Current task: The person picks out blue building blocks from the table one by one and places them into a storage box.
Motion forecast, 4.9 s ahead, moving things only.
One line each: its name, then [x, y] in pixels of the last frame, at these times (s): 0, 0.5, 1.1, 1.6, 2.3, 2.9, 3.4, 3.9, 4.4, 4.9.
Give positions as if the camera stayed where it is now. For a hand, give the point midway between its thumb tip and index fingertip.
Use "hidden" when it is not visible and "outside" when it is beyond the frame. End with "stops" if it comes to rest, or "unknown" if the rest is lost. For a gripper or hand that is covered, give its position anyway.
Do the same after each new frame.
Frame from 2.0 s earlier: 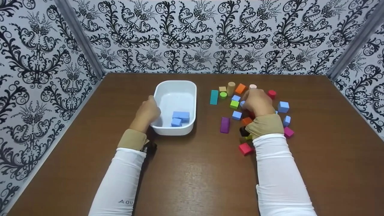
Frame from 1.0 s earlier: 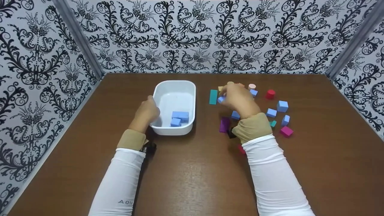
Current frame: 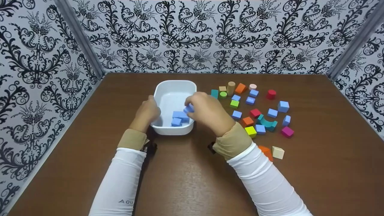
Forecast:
small light blue block: [189, 109] [179, 117] [179, 118] [180, 119] [183, 121] stops
right hand: [188, 111] [176, 121] [177, 123] [178, 122] [179, 122] [194, 105] [224, 100] [237, 106] [236, 111] [236, 117]

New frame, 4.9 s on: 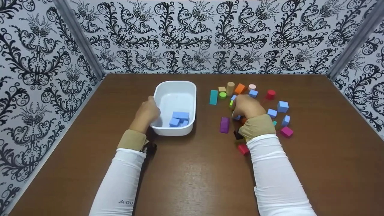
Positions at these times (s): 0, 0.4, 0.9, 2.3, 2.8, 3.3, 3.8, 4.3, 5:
small light blue block: [237, 116] [235, 115] [234, 114] [229, 103] [216, 101] [202, 104] [188, 107] [179, 115] [180, 118]
right hand: [236, 117] [238, 118] [239, 117] [232, 105] [218, 103] [201, 105] [185, 109] [177, 119] [177, 120]

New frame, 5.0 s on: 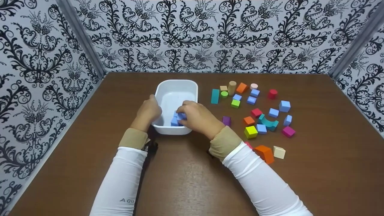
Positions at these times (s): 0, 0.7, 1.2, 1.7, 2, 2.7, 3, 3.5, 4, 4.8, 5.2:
larger light blue cube: [284, 106] [284, 106] [284, 106] [284, 106] [284, 106] [284, 106] [284, 106] [284, 105] [282, 107] [286, 102] [265, 96]
right hand: [178, 119] [178, 120] [178, 120] [182, 111] [205, 93] [268, 90] [283, 99] [279, 105] [280, 109] [286, 101] [261, 96]

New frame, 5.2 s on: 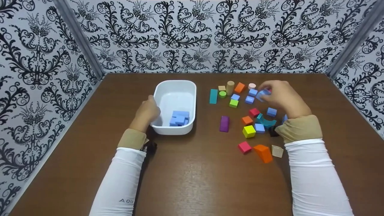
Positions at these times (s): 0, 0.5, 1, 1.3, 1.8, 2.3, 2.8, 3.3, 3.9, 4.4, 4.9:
larger light blue cube: [263, 95] [239, 94] [209, 96] [194, 97] [180, 101] [180, 104] stops
right hand: [259, 96] [234, 98] [207, 97] [191, 99] [178, 103] [179, 106] [179, 106] [180, 106] [180, 107] [179, 106] [197, 88]

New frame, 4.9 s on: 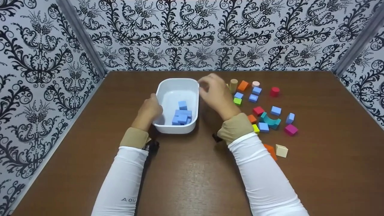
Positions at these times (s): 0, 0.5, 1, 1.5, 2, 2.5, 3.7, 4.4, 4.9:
small light blue block: [238, 95] [238, 95] [238, 95] [236, 96] hidden hidden hidden [216, 91] [202, 96]
lime green block: [237, 101] [237, 101] [237, 101] [235, 105] [233, 108] [234, 110] [237, 109] stops
right hand: [200, 87] [237, 84] [239, 100] [236, 99] [236, 101] [235, 102] [234, 95] [215, 93] [202, 99]

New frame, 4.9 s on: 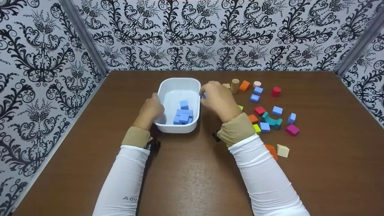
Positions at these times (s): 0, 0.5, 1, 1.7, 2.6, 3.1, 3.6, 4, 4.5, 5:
small light blue block: [203, 96] [194, 102] [183, 108] [180, 112] [183, 110] [185, 109] stops
right hand: [203, 99] [194, 104] [183, 111] [178, 116] [183, 113] [185, 110] [193, 101] [210, 91] [235, 88] [251, 97]

